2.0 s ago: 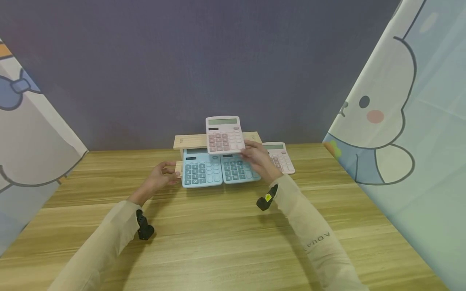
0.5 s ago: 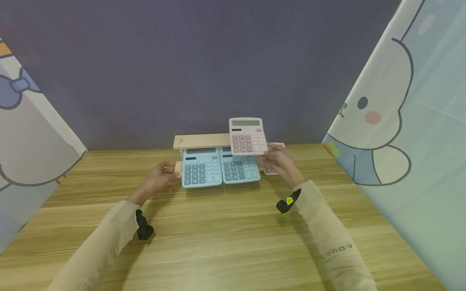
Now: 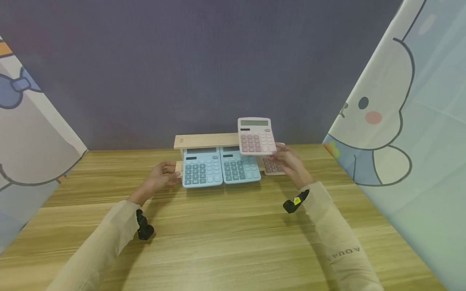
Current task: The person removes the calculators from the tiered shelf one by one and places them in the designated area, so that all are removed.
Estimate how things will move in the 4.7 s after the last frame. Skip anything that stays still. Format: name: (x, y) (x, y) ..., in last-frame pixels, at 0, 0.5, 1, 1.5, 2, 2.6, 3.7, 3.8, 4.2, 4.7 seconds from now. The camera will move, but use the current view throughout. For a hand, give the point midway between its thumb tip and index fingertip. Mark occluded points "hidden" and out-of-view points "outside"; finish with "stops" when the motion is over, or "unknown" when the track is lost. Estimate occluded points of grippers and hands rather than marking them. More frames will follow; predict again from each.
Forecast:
pink calculator: (256, 136) (265, 137) (274, 138) (283, 139) (288, 145) (294, 151) (305, 154) (306, 155) stops
right hand: (275, 150) (284, 150) (293, 151) (303, 153) (308, 158) (315, 164) (326, 167) (326, 166) (329, 168) (330, 168)

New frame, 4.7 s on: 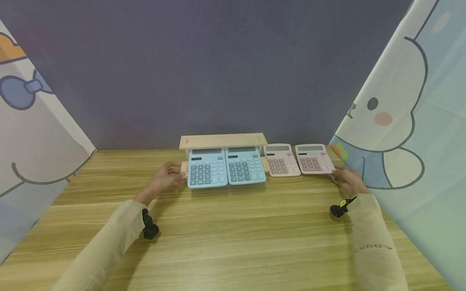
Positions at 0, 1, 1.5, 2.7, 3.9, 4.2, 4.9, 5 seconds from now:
right hand: (337, 170) (334, 171) (333, 171) (333, 172) (330, 170) (326, 171) (308, 173) (306, 173)

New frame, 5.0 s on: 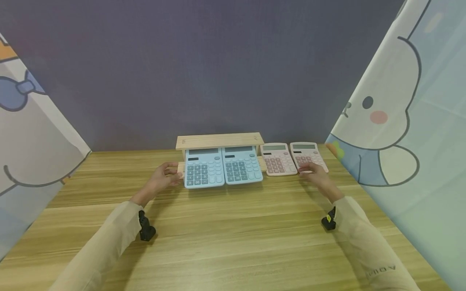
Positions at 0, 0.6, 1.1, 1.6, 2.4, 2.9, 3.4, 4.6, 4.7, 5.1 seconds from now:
right hand: (303, 172) (292, 178) (281, 183) (271, 185) (261, 177) stops

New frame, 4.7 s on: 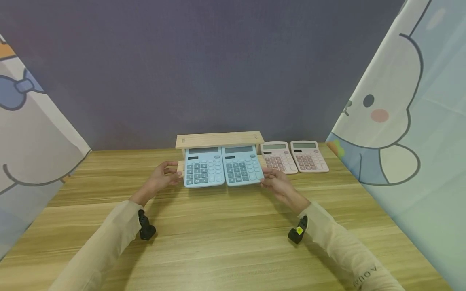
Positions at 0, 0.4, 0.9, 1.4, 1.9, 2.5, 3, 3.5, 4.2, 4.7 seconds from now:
light blue calculator: (242, 166) (242, 166) (243, 167) (243, 167) (246, 166) (256, 167) (265, 169) (272, 169) (282, 170) (290, 173)
right hand: (262, 177) (262, 179) (264, 180) (265, 181) (268, 180) (278, 181) (286, 184) (294, 184) (306, 187) (313, 190)

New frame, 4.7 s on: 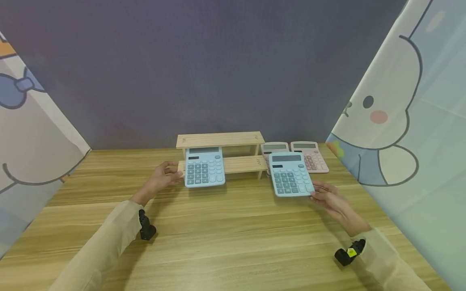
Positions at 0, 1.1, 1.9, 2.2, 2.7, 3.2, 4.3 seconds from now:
light blue calculator: (291, 174) (292, 183) stops
right hand: (314, 190) (315, 198) (315, 199) (315, 199) (314, 201) stops

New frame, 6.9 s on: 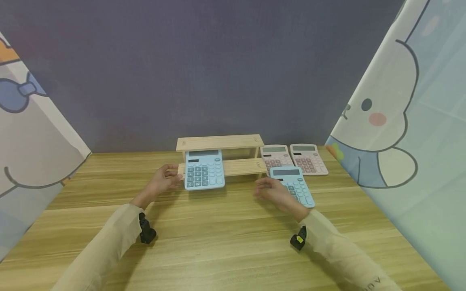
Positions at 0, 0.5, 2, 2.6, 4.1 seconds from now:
right hand: (257, 191) (241, 190) (220, 183) stops

